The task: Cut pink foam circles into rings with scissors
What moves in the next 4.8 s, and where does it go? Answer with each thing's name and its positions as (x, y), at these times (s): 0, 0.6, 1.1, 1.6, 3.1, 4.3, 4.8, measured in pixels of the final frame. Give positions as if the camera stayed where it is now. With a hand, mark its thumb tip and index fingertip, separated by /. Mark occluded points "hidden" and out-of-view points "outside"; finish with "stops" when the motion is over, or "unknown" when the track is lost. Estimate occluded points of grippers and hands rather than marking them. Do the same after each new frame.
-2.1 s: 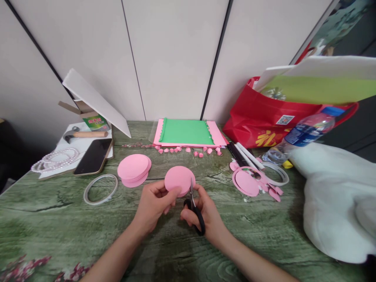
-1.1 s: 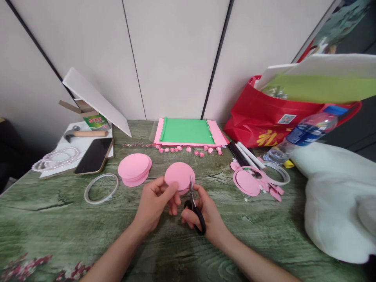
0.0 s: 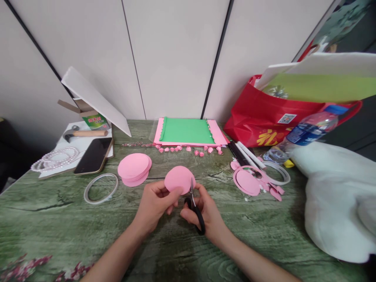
left hand: (183, 190)/(179, 198) (182, 188)/(180, 194) (181, 186)/(179, 195) (185, 191)/(182, 199) (180, 184)/(179, 191) (184, 190)/(181, 198) (182, 188)/(180, 195)

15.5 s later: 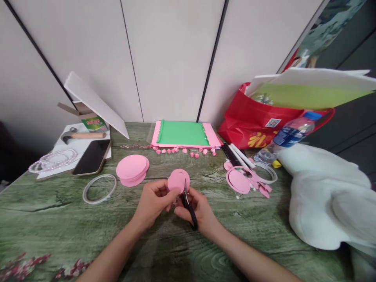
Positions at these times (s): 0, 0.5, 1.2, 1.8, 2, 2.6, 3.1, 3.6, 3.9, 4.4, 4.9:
left hand: (181, 189)/(178, 196) (181, 188)/(177, 196) (179, 186)/(175, 195) (177, 185)/(173, 193) (176, 183)/(174, 189) (180, 189)/(177, 196) (179, 188)/(176, 195) (177, 185)/(174, 193) (176, 183)/(174, 190) (176, 184)/(174, 191) (180, 190)/(176, 200)
right hand: (174, 212)/(178, 198) (177, 211)/(177, 199) (176, 210)/(177, 201) (175, 211)/(179, 204) (174, 210)/(179, 204) (173, 214)/(177, 200) (175, 212)/(177, 201) (173, 213)/(178, 204) (173, 212)/(178, 205) (172, 213)/(178, 207) (173, 215)/(176, 203)

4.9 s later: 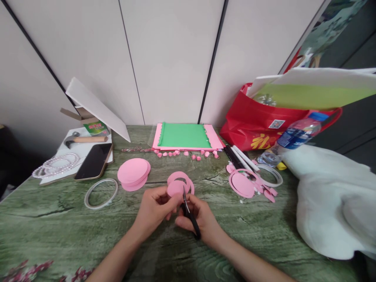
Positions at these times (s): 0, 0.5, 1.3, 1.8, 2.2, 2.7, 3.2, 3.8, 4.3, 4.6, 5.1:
black-handled scissors: (187, 211) (187, 211) (187, 210) (187, 211) (187, 211) (190, 208) (201, 193) (249, 176) (179, 203) (205, 184) (190, 147)
pink foam circle cut into a spiral ring: (180, 185) (179, 185) (181, 186) (181, 185) (179, 185) (176, 189) stops
left hand: (182, 196)/(178, 206) (181, 196)/(178, 206) (176, 190)/(174, 201) (180, 195)/(176, 211) (180, 195)/(173, 211) (179, 193)/(173, 210) (188, 202)/(180, 216) (169, 191)/(178, 189) (144, 177)/(144, 173) (140, 175)/(139, 180) (138, 173)/(140, 176)
right hand: (175, 223)/(178, 209) (174, 221)/(179, 210) (173, 221)/(180, 214) (174, 226)/(178, 210) (174, 225)/(178, 209) (176, 215)/(181, 210) (184, 196)/(191, 187) (246, 178)/(244, 169) (178, 208)/(169, 198) (192, 184)/(191, 180) (187, 151)/(186, 147)

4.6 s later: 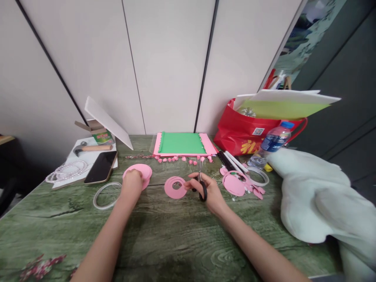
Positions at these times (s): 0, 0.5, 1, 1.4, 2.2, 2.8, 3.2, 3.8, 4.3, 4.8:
black-handled scissors: (200, 182) (188, 153) (183, 154) (171, 169) (176, 168) (178, 167) stops
left hand: (145, 179)/(144, 183) (143, 176)/(144, 180) (146, 175)/(148, 171) (165, 179)/(166, 173) (165, 177)/(166, 172) (163, 176)/(166, 177) (162, 175)/(164, 178) (159, 173)/(162, 181) (161, 175)/(165, 175) (162, 177)/(168, 177)
right hand: (190, 182)/(189, 180) (185, 156)/(185, 154) (177, 155)/(177, 153) (160, 171)/(162, 171) (166, 171)/(167, 168) (167, 171)/(169, 167) (166, 173)/(169, 166) (161, 174)/(167, 166) (163, 171)/(168, 165) (163, 171)/(170, 164)

